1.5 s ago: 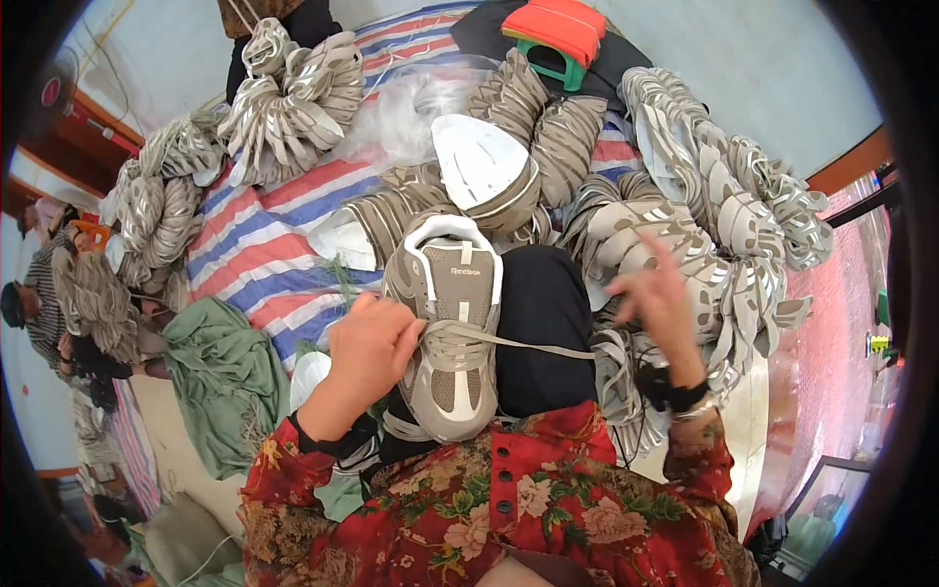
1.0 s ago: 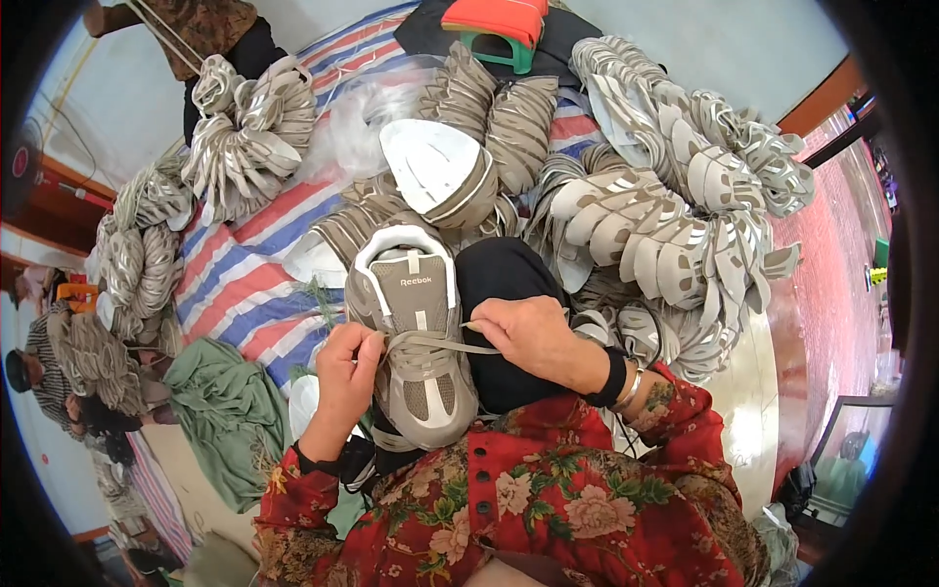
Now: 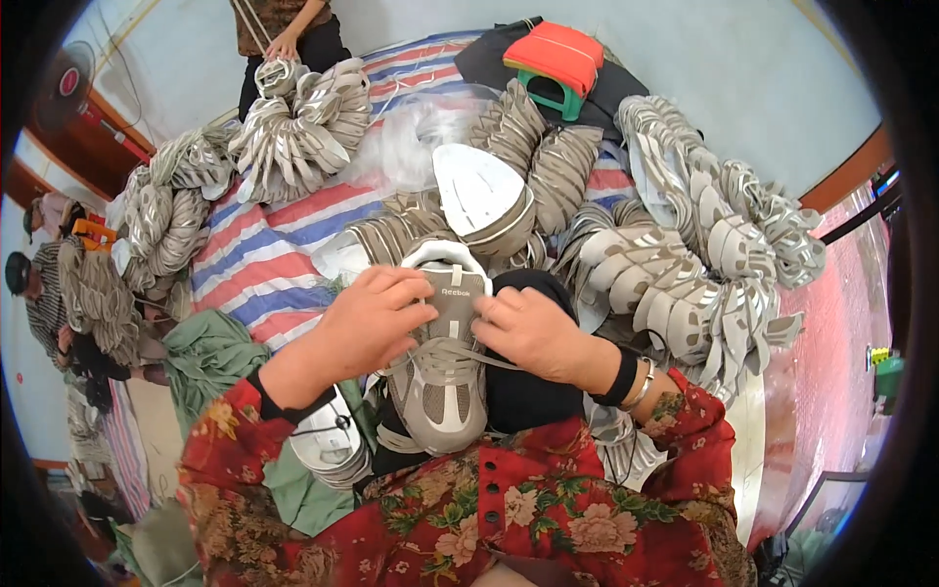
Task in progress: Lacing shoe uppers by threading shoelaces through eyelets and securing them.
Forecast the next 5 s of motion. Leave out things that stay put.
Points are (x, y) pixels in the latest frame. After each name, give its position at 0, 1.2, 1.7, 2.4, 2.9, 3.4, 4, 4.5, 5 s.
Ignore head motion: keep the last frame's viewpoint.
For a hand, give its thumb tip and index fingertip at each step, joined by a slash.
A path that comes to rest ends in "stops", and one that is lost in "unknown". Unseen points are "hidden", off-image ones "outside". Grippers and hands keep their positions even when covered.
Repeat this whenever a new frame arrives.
taupe and white Reebok shoe upper: (442, 349) (445, 351) (450, 353) (455, 355) (457, 361) (453, 369) (435, 337) (446, 350) (450, 351)
flat taupe shoelace: (449, 354) (454, 357) (460, 354) (468, 355) (475, 356) (488, 355) (466, 352) (458, 345) (456, 352)
left hand: (415, 338)/(420, 319) (431, 313)/(430, 315) (434, 329)/(429, 323) (440, 329)/(443, 323) (452, 327)/(460, 313) (466, 331)/(469, 322) (517, 436)/(530, 430) (433, 313)/(425, 303) (436, 328)/(424, 322)
right hand: (500, 333)/(496, 326) (478, 255)/(470, 265) (462, 267)/(458, 277) (515, 310)/(498, 308) (510, 305)/(502, 308) (501, 277)/(494, 283) (460, 297)/(460, 290) (480, 322)/(485, 320) (478, 323)/(485, 317)

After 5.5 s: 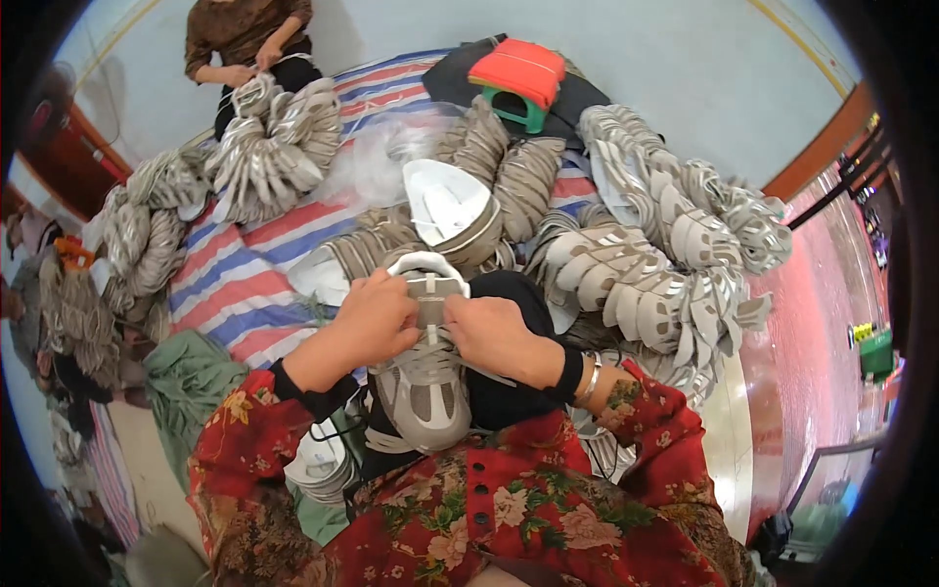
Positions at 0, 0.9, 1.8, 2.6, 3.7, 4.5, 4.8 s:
flat taupe shoelace: (431, 357) (415, 348) (431, 342) (429, 342) (429, 337) (432, 335) (425, 341)
left hand: (410, 336)/(400, 330) (402, 338)/(389, 332) (418, 348)/(402, 343) (319, 265)/(348, 268) (378, 358)/(382, 353) (391, 348)/(380, 329) (369, 342)/(360, 341)
right hand: (450, 326)/(452, 323) (424, 334)/(418, 343) (455, 347)/(475, 346) (465, 264)/(473, 294) (473, 321)/(471, 313) (540, 303)/(547, 308) (473, 358)/(473, 345)

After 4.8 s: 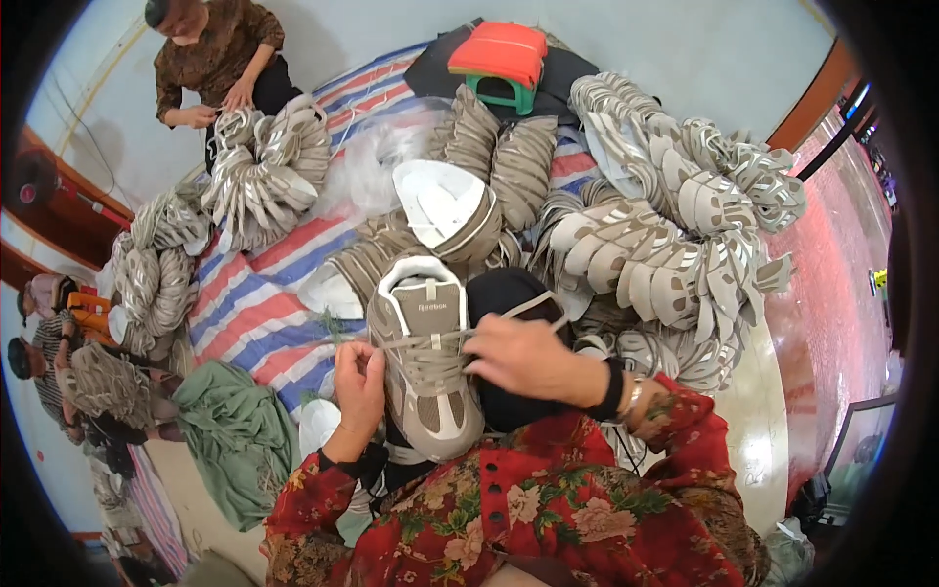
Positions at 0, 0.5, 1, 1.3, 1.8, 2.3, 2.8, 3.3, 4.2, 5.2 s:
left hand: (380, 354)/(372, 355) (320, 315)/(322, 310) (310, 329)/(305, 311) (408, 347)/(412, 333) (420, 337)/(411, 330) (405, 319)/(386, 319) (406, 325)/(390, 325) (411, 341)/(396, 338) (408, 350)/(404, 338) (359, 355)/(364, 334)
right hand: (483, 362)/(481, 348) (485, 365)/(476, 357) (478, 352)/(473, 328) (459, 347)/(448, 330) (454, 332)/(461, 325) (464, 328)/(474, 329) (445, 328)/(443, 317) (451, 359)/(453, 365) (469, 349)/(471, 345) (471, 340)/(479, 338)

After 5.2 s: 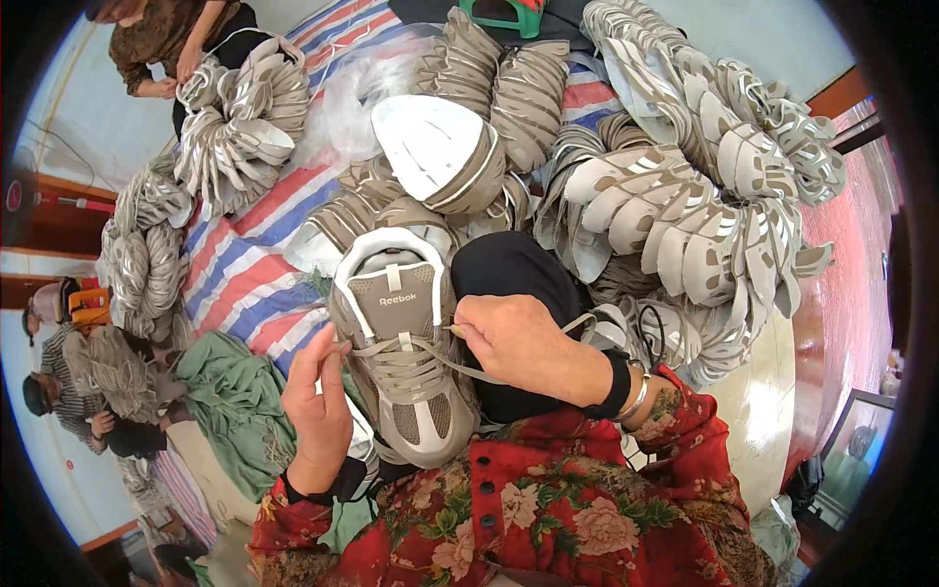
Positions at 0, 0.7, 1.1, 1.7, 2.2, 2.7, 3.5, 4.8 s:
taupe and white Reebok shoe upper: (403, 349) (407, 353) (403, 358) (411, 351) (411, 353) (411, 355) (425, 362) (403, 353)
flat taupe shoelace: (406, 352) (414, 351) (412, 358) (416, 350) (415, 351) (421, 350) (430, 377) (409, 351)
left hand: (330, 356)/(333, 332) (362, 349)/(364, 358) (367, 338)/(360, 327) (364, 335)/(377, 327) (401, 310)/(417, 299) (412, 331)/(427, 326) (426, 336)/(425, 323) (335, 339)/(329, 314)
right hand: (461, 332)/(471, 329) (474, 327)/(466, 326) (464, 323)/(454, 315) (448, 311)/(454, 306) (457, 339)/(458, 323) (456, 337)/(462, 329) unknown

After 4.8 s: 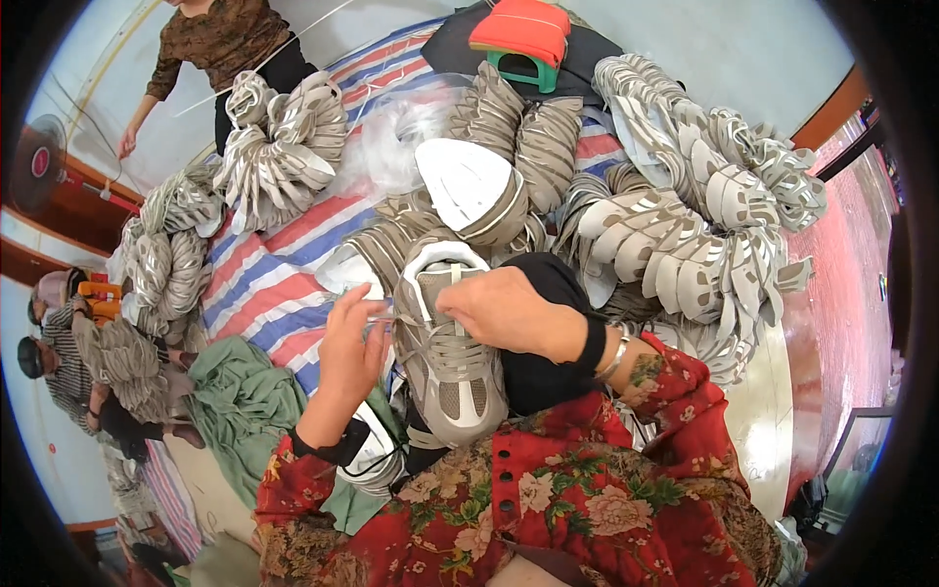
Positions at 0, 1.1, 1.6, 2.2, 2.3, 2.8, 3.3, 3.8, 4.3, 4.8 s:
flat taupe shoelace: (453, 345) (464, 340) (526, 309) (490, 296) (490, 296) (472, 319) (467, 324) (463, 323) (452, 322) (466, 323)
left hand: (387, 333)/(386, 310) (443, 333)/(426, 323) (485, 284)/(483, 280) (443, 285)/(444, 274) (454, 291)/(450, 280) (472, 269)/(456, 263) (466, 265)/(460, 254) (452, 254)/(457, 232) (347, 241)/(348, 219) (446, 328)/(455, 300)
right hand: (456, 308)/(449, 306) (506, 320)/(509, 335) (864, 179)/(871, 200) (784, 151)/(778, 153) (757, 160)/(749, 158) (499, 328)/(493, 316) (496, 344)/(499, 335) (491, 330)/(493, 326) (514, 289)/(511, 271) (695, 276)/(677, 317)

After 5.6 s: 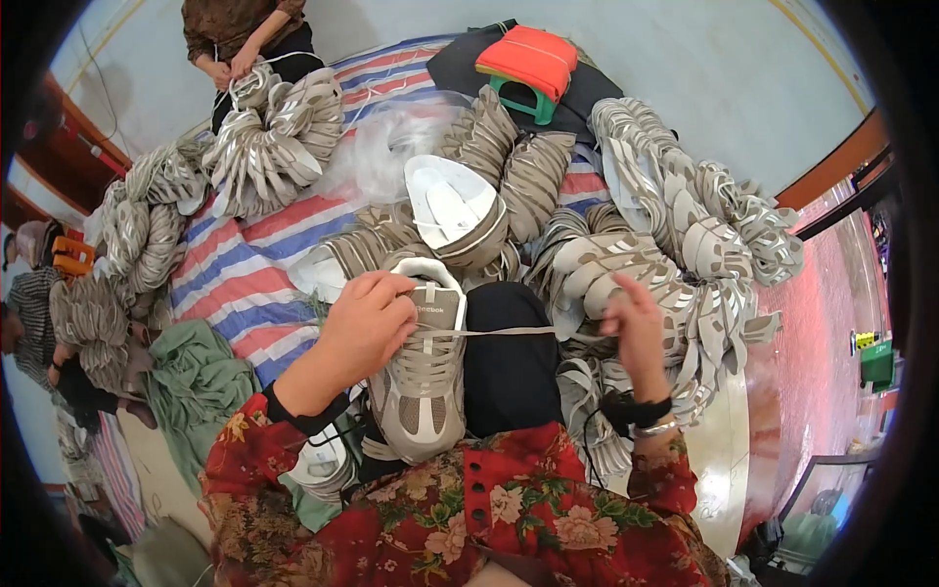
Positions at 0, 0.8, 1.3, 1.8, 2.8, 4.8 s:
flat taupe shoelace: (439, 336) (415, 346) (426, 349) (425, 349) (426, 349) (439, 360)
left hand: (405, 329)/(406, 314) (173, 315)/(170, 298) (380, 331)/(384, 336) (385, 328)/(381, 340) (394, 337)/(387, 320) (442, 323)/(450, 317)
right hand: (620, 301)/(617, 276) (466, 333)/(471, 334) (476, 333)/(470, 335) (476, 335)/(472, 331) (455, 330)/(462, 324) (457, 299)/(452, 303)

